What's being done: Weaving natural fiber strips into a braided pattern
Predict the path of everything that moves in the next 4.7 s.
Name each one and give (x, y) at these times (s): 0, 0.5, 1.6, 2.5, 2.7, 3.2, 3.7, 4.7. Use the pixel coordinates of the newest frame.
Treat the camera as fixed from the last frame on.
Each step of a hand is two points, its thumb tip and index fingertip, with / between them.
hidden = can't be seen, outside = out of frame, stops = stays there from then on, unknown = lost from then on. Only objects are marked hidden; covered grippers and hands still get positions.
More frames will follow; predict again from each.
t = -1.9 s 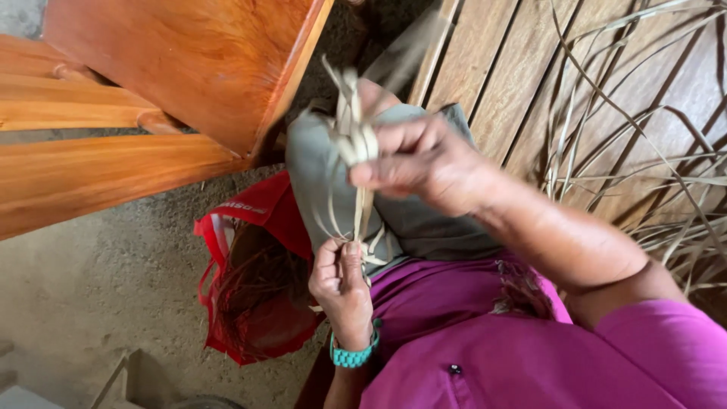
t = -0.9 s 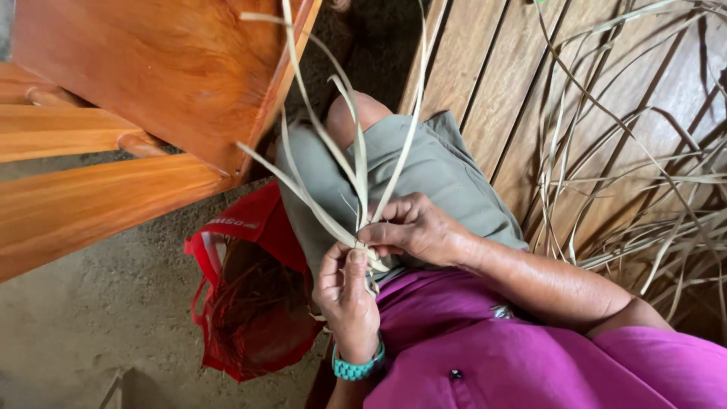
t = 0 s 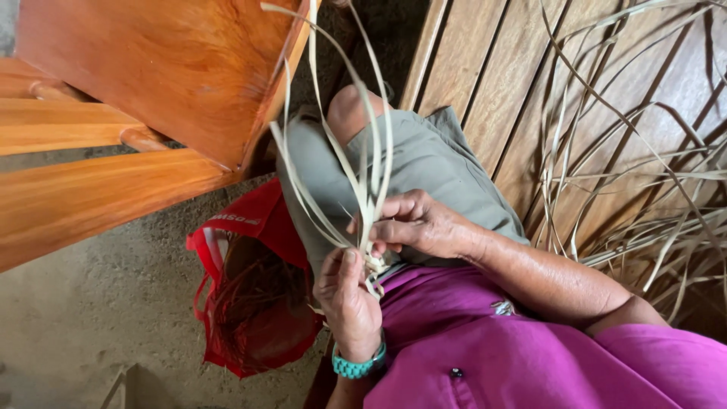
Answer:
left hand: (351, 256)/(355, 249) (350, 255)/(358, 254) (352, 261)/(364, 252) (359, 263)/(355, 243) (358, 258)/(360, 244) (339, 253)/(347, 245) (356, 257)/(350, 243) (370, 264)/(368, 245)
right hand: (375, 236)/(355, 232) (381, 228)/(369, 232) (380, 231)/(374, 238) (365, 268)/(344, 252) (371, 256)/(352, 253) (384, 276)/(351, 265) (385, 246)/(369, 237) (370, 248)/(356, 242)

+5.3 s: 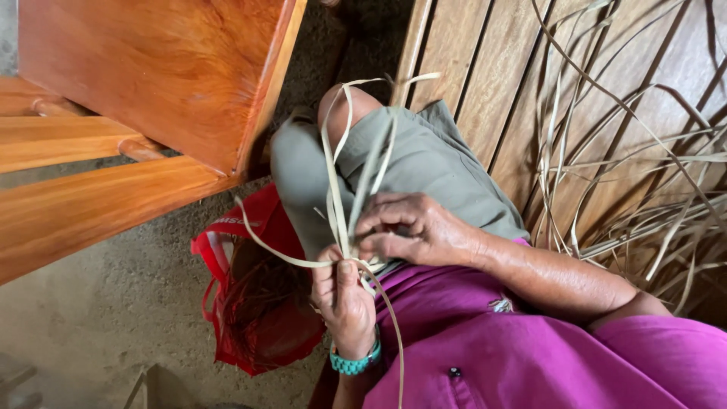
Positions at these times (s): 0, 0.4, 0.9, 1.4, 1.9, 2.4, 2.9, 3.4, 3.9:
partly braided bunch of pale fiber strips: (348, 250) (351, 246) (355, 241) (353, 244) (363, 243) (369, 244) stops
left hand: (347, 264)/(348, 250) (348, 260)/(351, 247) (353, 255)/(353, 240) (350, 256)/(351, 245) (357, 259)/(362, 251) (362, 257)/(367, 247) stops
right hand: (371, 244)/(361, 241) (368, 239)/(364, 245) (370, 245)/(369, 251) (374, 235)/(368, 240) (373, 242)/(368, 245) (374, 237)/(362, 237) (372, 236)/(362, 230) (374, 233)/(367, 232) (369, 225)/(364, 226)

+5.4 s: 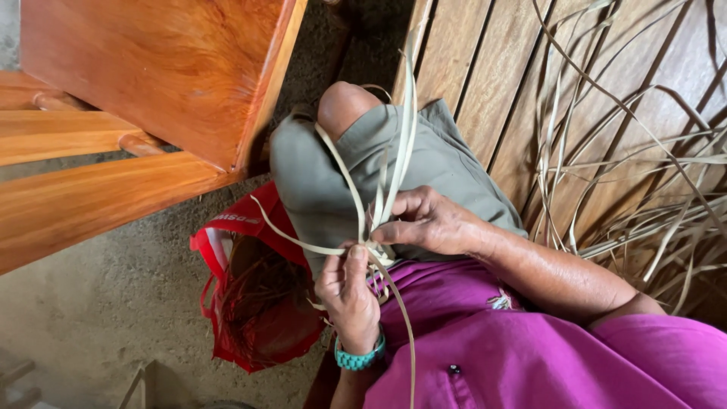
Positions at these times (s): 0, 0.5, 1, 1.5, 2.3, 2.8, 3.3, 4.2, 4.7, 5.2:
right hand: (381, 240)/(370, 237) (377, 236)/(375, 237) (380, 277)/(361, 267) (386, 245)/(373, 241) (396, 245)/(381, 231) (401, 248)/(382, 236) (406, 238)/(387, 233) (391, 249)/(378, 239) (406, 229)/(392, 222) (409, 223)/(412, 214)

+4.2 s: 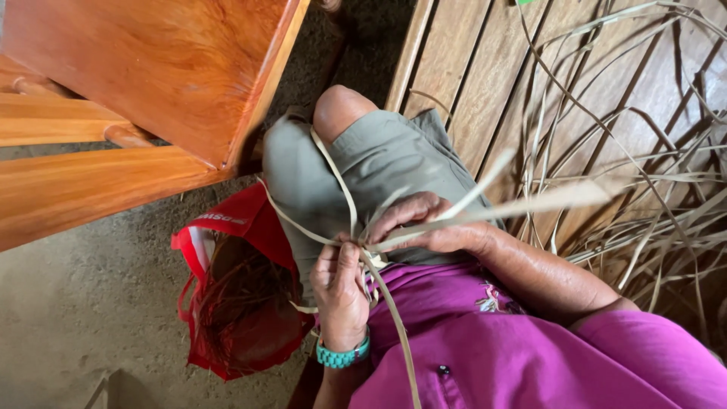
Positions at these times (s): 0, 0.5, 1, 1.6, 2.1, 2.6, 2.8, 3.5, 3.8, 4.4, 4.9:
right hand: (388, 250)/(376, 240) (402, 232)/(389, 224) (405, 227)/(408, 219) (383, 221)/(373, 213) (384, 217)/(381, 215) (381, 229)/(377, 236) (380, 229)/(374, 230) (374, 202)/(366, 154) (377, 238)/(366, 231) (372, 239)/(363, 235) (373, 233)/(367, 237)

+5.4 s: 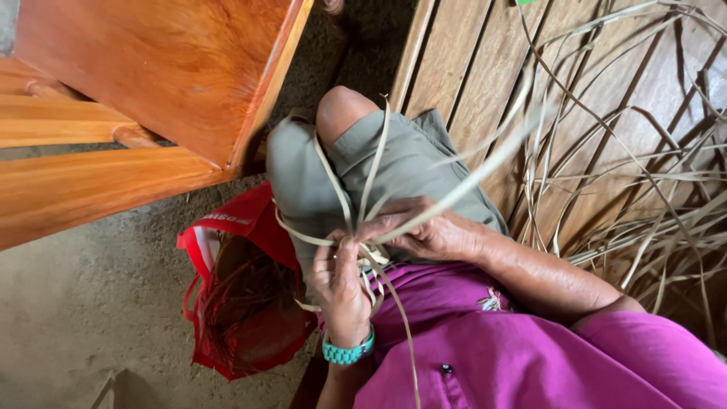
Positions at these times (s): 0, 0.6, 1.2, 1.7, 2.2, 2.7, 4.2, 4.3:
partly braided bunch of pale fiber strips: (359, 237) (366, 241) (374, 244) (374, 244) (375, 249) (368, 250) (371, 244) (372, 245)
left hand: (348, 246)/(349, 233) (360, 252)/(365, 242) (365, 255)/(375, 246) (366, 252)/(376, 233) (366, 253)/(378, 251) (352, 253)/(359, 250) (359, 250)/(363, 242) (362, 251)/(365, 242)
right hand: (384, 244)/(362, 237) (380, 244)/(367, 231) (380, 238)/(364, 235) (370, 237)/(362, 239) (357, 247)/(363, 241) (404, 240)/(402, 248) (379, 225)/(372, 226) (377, 228)/(372, 224)

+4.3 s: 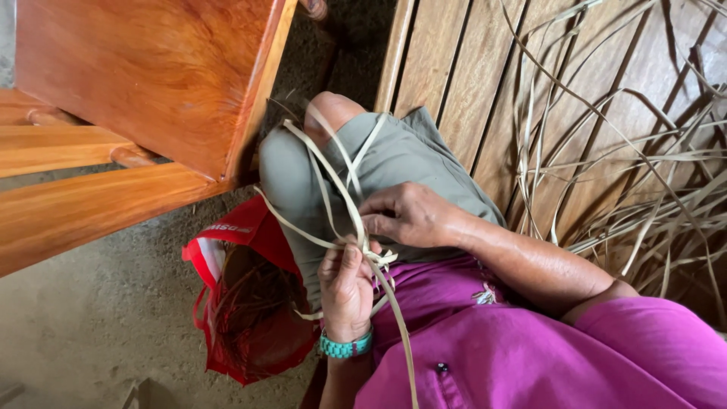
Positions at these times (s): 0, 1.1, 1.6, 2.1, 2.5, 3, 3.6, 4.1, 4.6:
left hand: (354, 251)/(357, 241) (354, 251)/(358, 238) (358, 252)/(367, 240) (356, 252)/(361, 243) (350, 250)/(348, 239) (357, 262)/(367, 255) (341, 250)/(357, 252) (347, 249)/(361, 244) (351, 248)/(360, 235)
right hand: (366, 228)/(362, 224) (380, 235)/(371, 234) (377, 245)/(379, 237) (370, 245)/(378, 246) (370, 249)/(360, 241) (372, 254)/(361, 250) (387, 254)/(372, 234) (384, 243)/(356, 215) (398, 276)/(347, 241)

